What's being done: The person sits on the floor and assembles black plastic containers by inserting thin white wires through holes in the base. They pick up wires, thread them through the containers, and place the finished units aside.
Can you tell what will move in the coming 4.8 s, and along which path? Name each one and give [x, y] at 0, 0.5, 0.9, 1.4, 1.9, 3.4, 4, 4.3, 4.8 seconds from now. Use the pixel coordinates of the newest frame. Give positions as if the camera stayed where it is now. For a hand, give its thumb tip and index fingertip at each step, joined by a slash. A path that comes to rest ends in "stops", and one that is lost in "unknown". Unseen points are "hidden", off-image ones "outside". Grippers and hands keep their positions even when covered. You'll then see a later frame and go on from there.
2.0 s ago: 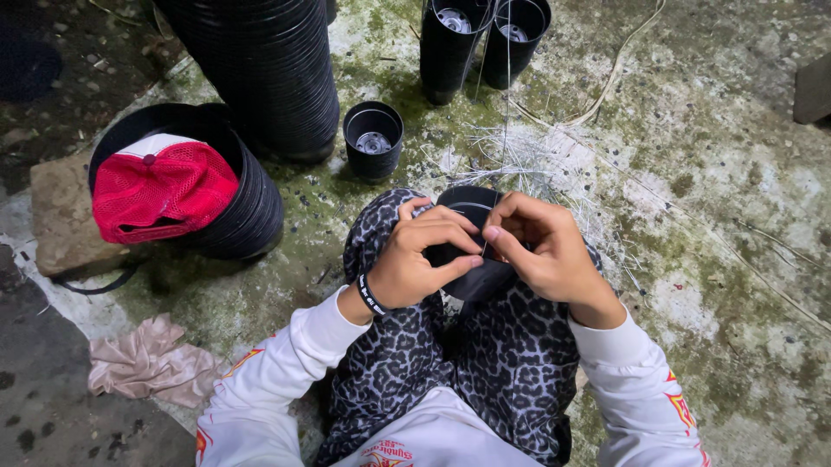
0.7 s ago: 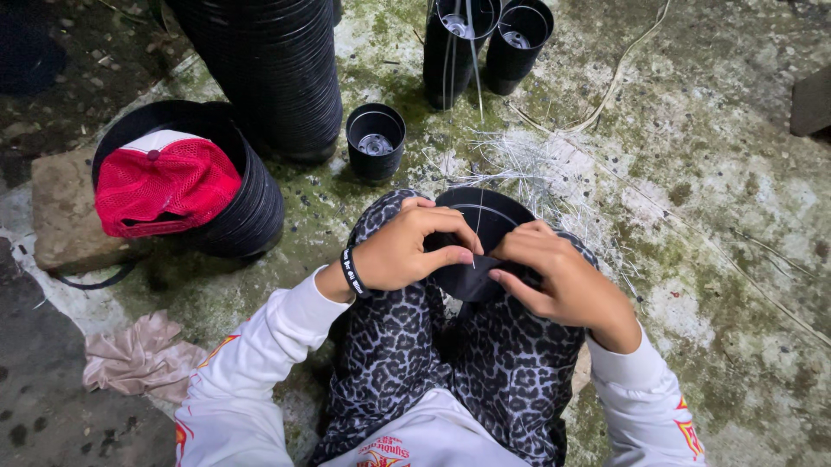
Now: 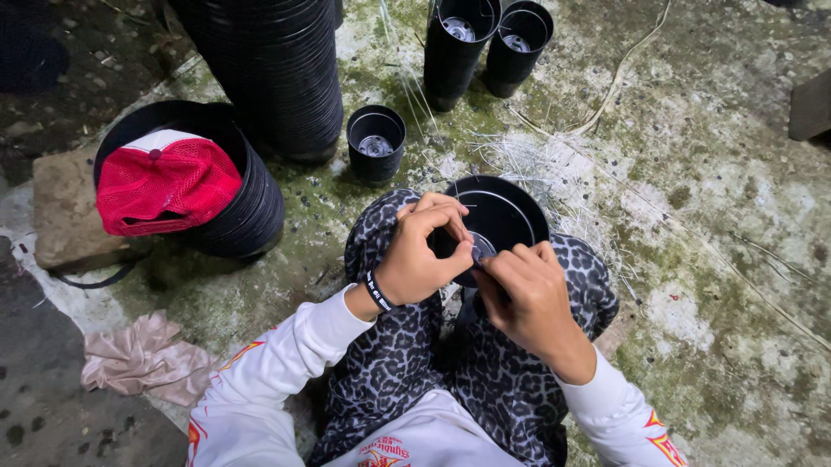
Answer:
small black plastic pot: [493, 231] [487, 234] [486, 233] [489, 232] [486, 235] [477, 261] [482, 230] [484, 222] [482, 229]
thin white wire hanger: [418, 110] [363, 128] [375, 123] [363, 120] [339, 117] [496, 54] [550, 91] [575, 127] hidden
left hand: [468, 247]/[459, 245] [458, 271]/[453, 264] [460, 263]/[453, 259] [454, 254]/[448, 233] [444, 257]/[444, 241] [418, 201]/[433, 218] [473, 226]/[472, 225] [492, 265]/[489, 258] [500, 276]/[491, 263]
right hand: [476, 272]/[482, 271] [471, 285]/[477, 280] [470, 282]/[475, 280] [466, 281]/[470, 279] [466, 292]/[464, 283] [541, 239]/[552, 206] [488, 257]/[497, 226] [508, 267]/[518, 247] [522, 264]/[525, 254]

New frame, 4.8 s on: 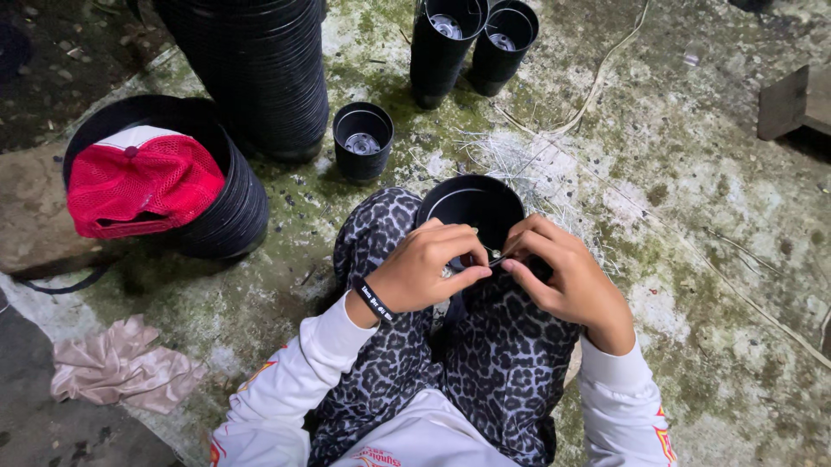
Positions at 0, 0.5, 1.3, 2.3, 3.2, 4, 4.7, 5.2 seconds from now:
left hand: [488, 277]/[479, 264] [484, 274]/[476, 266] [472, 277]/[476, 267] [478, 273]/[480, 254] [485, 284]/[482, 261] [482, 272]/[484, 268] [481, 281]/[492, 274] [486, 282]/[492, 275]
right hand: [509, 265]/[512, 255] [511, 249]/[514, 223] [496, 258]/[501, 254] [494, 242]/[498, 243] [491, 237]/[497, 240] [491, 252]/[500, 250] [497, 242]/[499, 248] [497, 249]/[503, 251]

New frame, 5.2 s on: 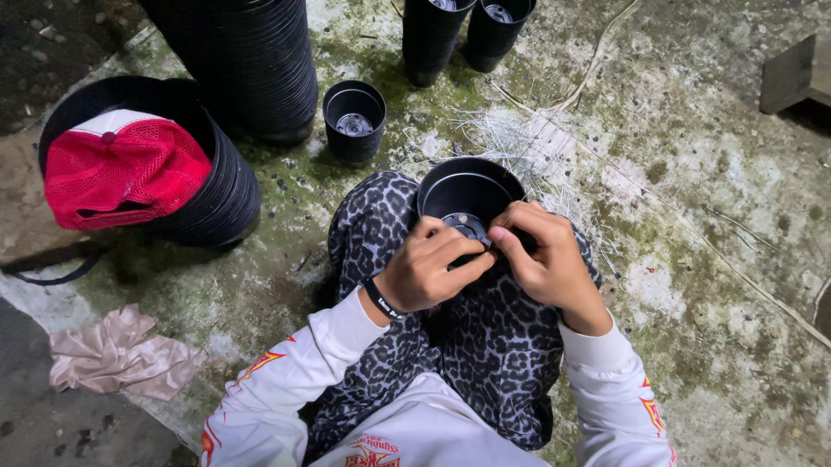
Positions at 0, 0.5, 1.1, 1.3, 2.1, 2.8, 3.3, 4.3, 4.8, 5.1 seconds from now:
small black plastic pot: [471, 209] [472, 207] [468, 211] [469, 211] [467, 208] [467, 209] [472, 208] [494, 226] [489, 206] [465, 229]
thin white wire hanger: hidden [551, 138] [560, 129] [559, 127] [568, 119] [561, 120] [539, 93] [485, 28] [456, 32] [441, 35]
left hand: [483, 267]/[489, 259] [487, 253]/[478, 248] [474, 254]/[474, 247] [478, 251]/[469, 244] [473, 263]/[475, 254] [476, 260]/[478, 255] [468, 240]/[468, 236] [442, 254]/[442, 219] [460, 241]/[456, 192] [447, 122]/[417, 46]
right hand: [494, 232]/[500, 235] [495, 229]/[498, 234] [485, 238]/[487, 244] [483, 242]/[487, 249] [489, 231]/[491, 235] [489, 228]/[492, 236] [492, 230]/[502, 218] [491, 290]/[562, 170] [472, 249]/[472, 228] [462, 275]/[471, 264]

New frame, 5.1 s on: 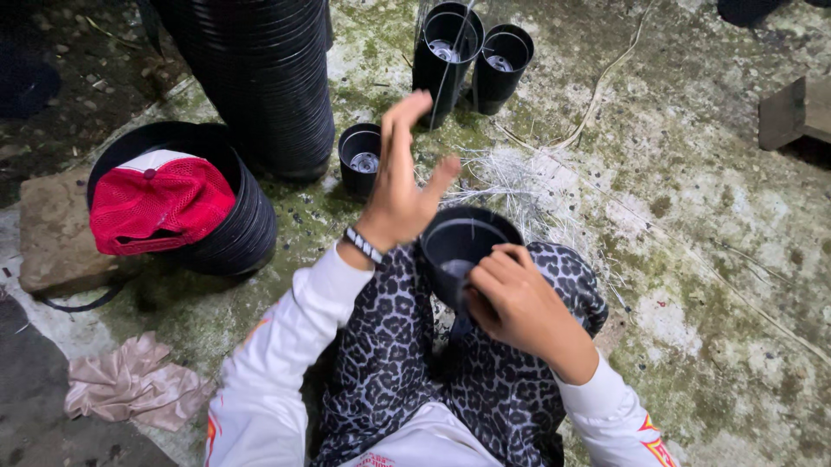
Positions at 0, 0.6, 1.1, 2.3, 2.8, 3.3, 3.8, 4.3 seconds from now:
small black plastic pot: [470, 254] [466, 255] [465, 256] [538, 154] [548, 82] [517, 58] [501, 72] [505, 68]
thin white wire hanger: [448, 84] [471, 132] [480, 151] hidden hidden hidden hidden hidden
left hand: [453, 157]/[428, 93] [486, 25]/[496, 60] [517, 37]/[519, 64] unknown
right hand: [468, 298]/[476, 287] [441, 310]/[445, 289] [444, 309]/[430, 288] [546, 194]/[525, 174] [544, 112]/[542, 105] [512, 87]/[507, 72] [487, 93]/[494, 92] [507, 106]/[515, 77]

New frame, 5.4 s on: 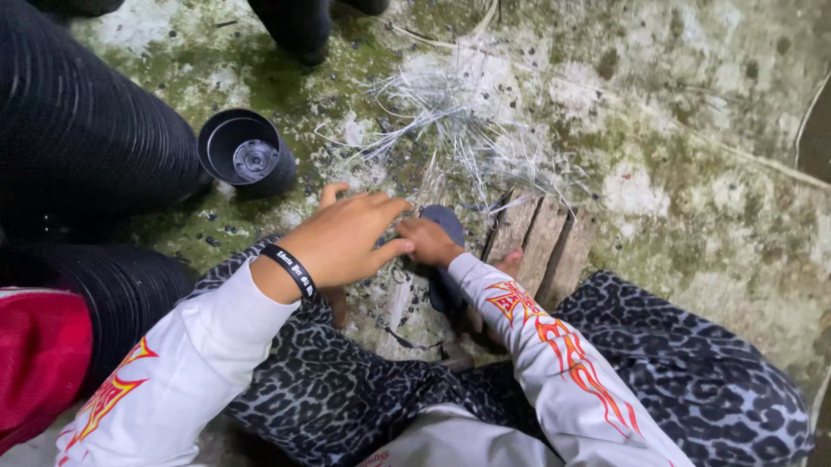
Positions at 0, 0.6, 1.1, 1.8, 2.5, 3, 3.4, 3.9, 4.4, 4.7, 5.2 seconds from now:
left hand: [408, 247]/[408, 206] [405, 244]/[404, 203] [393, 244]/[392, 205] [384, 244]/[385, 203] [379, 248]/[386, 203] [362, 235]/[362, 192] [360, 232]/[359, 189] [364, 232]/[362, 190] [366, 237]/[364, 197] [365, 236]/[368, 195] [360, 138]/[355, 106]
right hand: [406, 244]/[400, 229] [468, 178]/[475, 179] [487, 122]/[494, 119] [402, 195]/[449, 171] [563, 156]/[580, 160] [570, 177]/[575, 168] [590, 175]/[599, 168] [569, 163]/[568, 167] [601, 123]/[607, 117] [587, 98]/[582, 94] [360, 172]/[356, 191]

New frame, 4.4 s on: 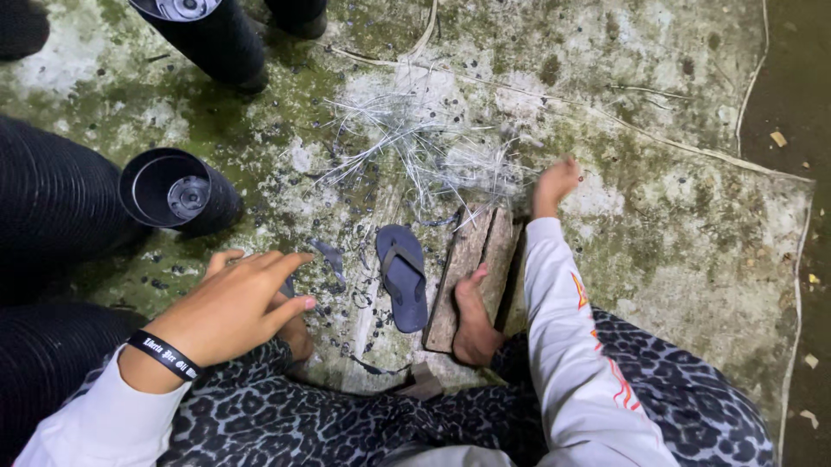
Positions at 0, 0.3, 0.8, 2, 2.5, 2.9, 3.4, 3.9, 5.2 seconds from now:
thin white wire strand: hidden hidden [309, 213] [223, 223] [212, 229] [220, 237] [212, 240] [206, 239] [192, 272]
left hand: [312, 306]/[311, 259] [312, 305]/[315, 257] [297, 204]/[291, 168] [99, 132]/[127, 138] [96, 138]/[137, 158] [93, 132]/[119, 162] [40, 139]/[83, 170] outside/[25, 176] outside
right hand: [557, 148]/[562, 141] [539, 127]/[534, 123] [308, 229]/[307, 247] [288, 275]/[296, 277] [295, 283]/[296, 285] [288, 285]/[294, 289] [297, 275]/[305, 287] [329, 243]/[328, 263] [381, 287]/[408, 312]

